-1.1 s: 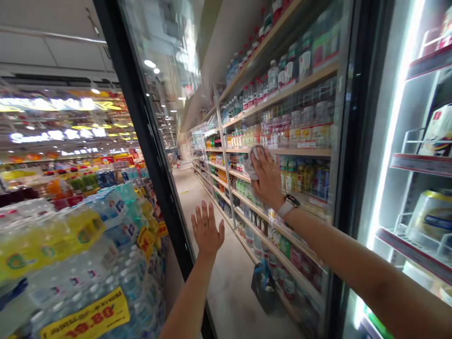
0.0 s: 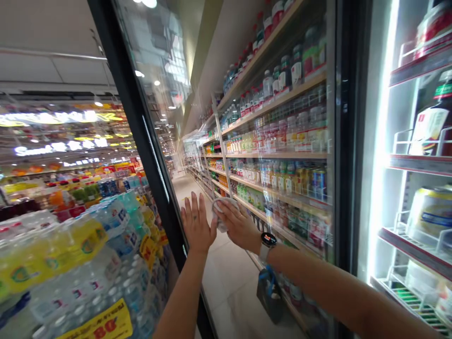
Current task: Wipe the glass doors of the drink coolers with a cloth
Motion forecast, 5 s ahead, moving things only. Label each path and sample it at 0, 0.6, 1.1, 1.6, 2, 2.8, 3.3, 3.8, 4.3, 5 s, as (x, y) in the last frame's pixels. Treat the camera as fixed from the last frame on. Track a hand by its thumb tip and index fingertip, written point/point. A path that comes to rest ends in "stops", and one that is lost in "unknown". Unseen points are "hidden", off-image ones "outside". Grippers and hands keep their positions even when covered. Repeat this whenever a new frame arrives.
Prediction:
white cleaning cloth: (222, 213) (239, 223) (241, 195) (247, 225) (246, 201) (266, 235) (274, 213) (264, 186) (278, 242) (274, 245)
left hand: (214, 217)/(200, 198) (246, 220)/(227, 203) (243, 191)/(237, 173) (245, 219)/(246, 204) (246, 194)/(244, 179) (268, 235)/(276, 223) (276, 212)/(277, 198) (264, 185)/(260, 168) (279, 246)/(286, 233) (272, 249)/(283, 238)
right hand: (227, 224)/(213, 209) (259, 199)/(253, 179) (254, 197)/(250, 179) (257, 205)/(256, 187) (272, 203)/(268, 188) (283, 197)/(284, 182) stops

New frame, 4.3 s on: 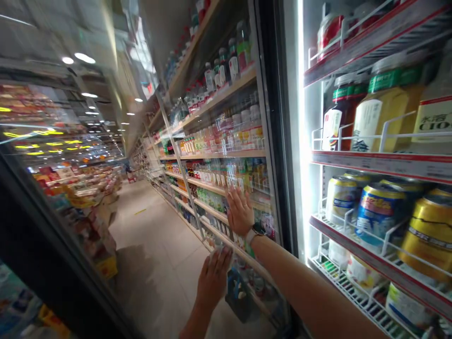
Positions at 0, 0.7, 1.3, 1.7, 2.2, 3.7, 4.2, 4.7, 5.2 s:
white cleaning cloth: (223, 262) (220, 266) (200, 201) (217, 245) (203, 211) (142, 221) (146, 270) (137, 233) (156, 267)
left hand: (225, 265)/(230, 249) (218, 270)/(228, 255) (211, 198)/(200, 180) (221, 248)/(228, 235) (210, 211)/(212, 194) (143, 215)/(123, 198) (147, 261)/(132, 247) (136, 224)/(110, 211) (159, 257)/(143, 248)
right hand: (229, 211)/(224, 193) (229, 210)/(224, 193) (228, 210)/(225, 193) (229, 210)/(225, 192) (228, 210)/(224, 192) (227, 211)/(225, 194) (226, 211)/(226, 196) (224, 212)/(221, 196) (177, 229)/(165, 215)

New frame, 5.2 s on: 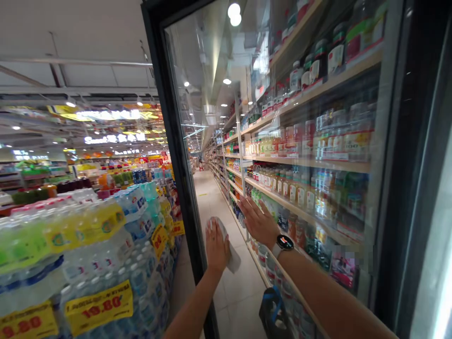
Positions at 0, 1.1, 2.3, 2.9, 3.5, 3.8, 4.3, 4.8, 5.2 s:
white cleaning cloth: (223, 241) (220, 201) (235, 262) (231, 229) (230, 234) (262, 209) (280, 220) (277, 204) (306, 261)
left hand: (225, 234)/(218, 221) (220, 193)/(210, 178) (240, 258)/(244, 243) (236, 231)/(234, 214) (233, 229)/(237, 212) (272, 207)/(272, 187) (288, 228)/(285, 204) (261, 212)/(259, 193) (270, 218)/(265, 196)
right hand: (244, 217)/(238, 202) (243, 218)/(238, 202) (244, 221)/(238, 204) (245, 220)/(238, 204) (289, 220)/(282, 200) (285, 217)/(287, 198) (292, 222)/(288, 200) (268, 217)/(267, 198) (301, 262)/(294, 246)

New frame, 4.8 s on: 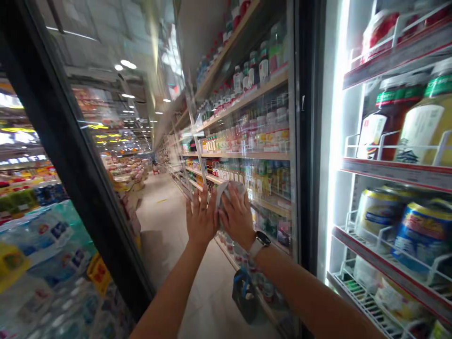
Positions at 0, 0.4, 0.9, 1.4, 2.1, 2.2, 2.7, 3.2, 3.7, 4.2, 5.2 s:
white cleaning cloth: (229, 198) (257, 239) (246, 180) (264, 246) (286, 223) (286, 236) (281, 190) (286, 223) (246, 203) (238, 207) (221, 208)
left hand: (215, 208)/(211, 190) (223, 212)/(216, 193) (225, 211)/(216, 192) (225, 212)/(217, 192) (226, 213)/(218, 193) (226, 214)/(218, 193) (226, 212)/(220, 193) (224, 212)/(217, 192) (221, 209)/(214, 191) (219, 208)/(212, 190) (191, 221)/(170, 205)
right hand: (222, 211)/(220, 193) (253, 242)/(247, 230) (238, 189)/(246, 170) (257, 247)/(268, 233) (280, 230)/(291, 215) (283, 239)/(295, 226) (272, 195)/(286, 181) (279, 224)/(292, 213) (235, 212)/(238, 195) (229, 211)/(236, 195) (209, 210)/(207, 194)

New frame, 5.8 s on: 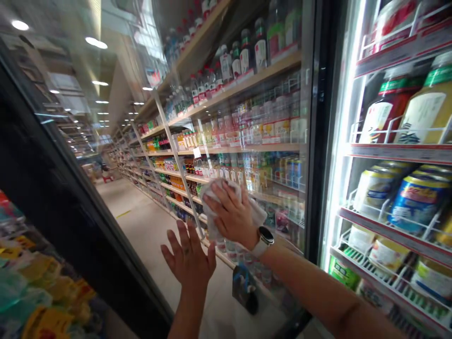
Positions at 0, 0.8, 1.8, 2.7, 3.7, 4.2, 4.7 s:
white cleaning cloth: (227, 207) (221, 228) (183, 181) (238, 172) (257, 193) (271, 210) (281, 221)
left hand: (212, 242)/(188, 225) (199, 241)/(181, 222) (188, 260)/(158, 234) (192, 250)/(166, 235) (243, 232)/(237, 216) (242, 232)/(237, 216) (264, 222)/(260, 206)
right hand: (214, 217)/(202, 199) (210, 238)/(196, 228) (173, 200)/(151, 181) (230, 188)/(217, 168) (248, 205)/(240, 189) (265, 220)/(255, 211) (274, 230)/(268, 218)

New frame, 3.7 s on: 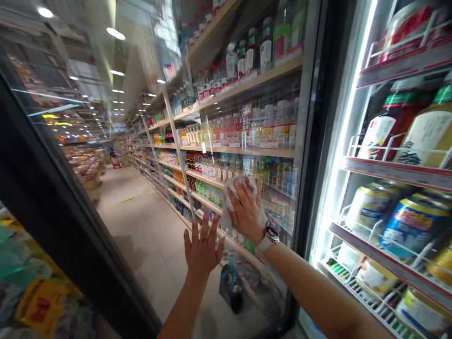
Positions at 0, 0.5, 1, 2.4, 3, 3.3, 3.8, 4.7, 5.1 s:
white cleaning cloth: (240, 198) (255, 216) (266, 228) (295, 168) (294, 231) (272, 179) (256, 247) (216, 254) (186, 212)
left hand: (222, 235)/(215, 218) (221, 235)/(216, 218) (245, 227)/(242, 211) (265, 216)/(267, 201) (270, 218)/(269, 201) (268, 224)/(273, 211) (205, 254)/(195, 245) (198, 249)/(191, 237) (168, 259)/(151, 248)
right hand: (230, 209)/(224, 192) (249, 225)/(239, 215) (257, 236)/(252, 223) (286, 177)/(292, 158) (287, 234)/(293, 220) (261, 191)/(263, 172) (248, 253)/(243, 244) (217, 263)/(202, 259) (180, 226)/(167, 208)

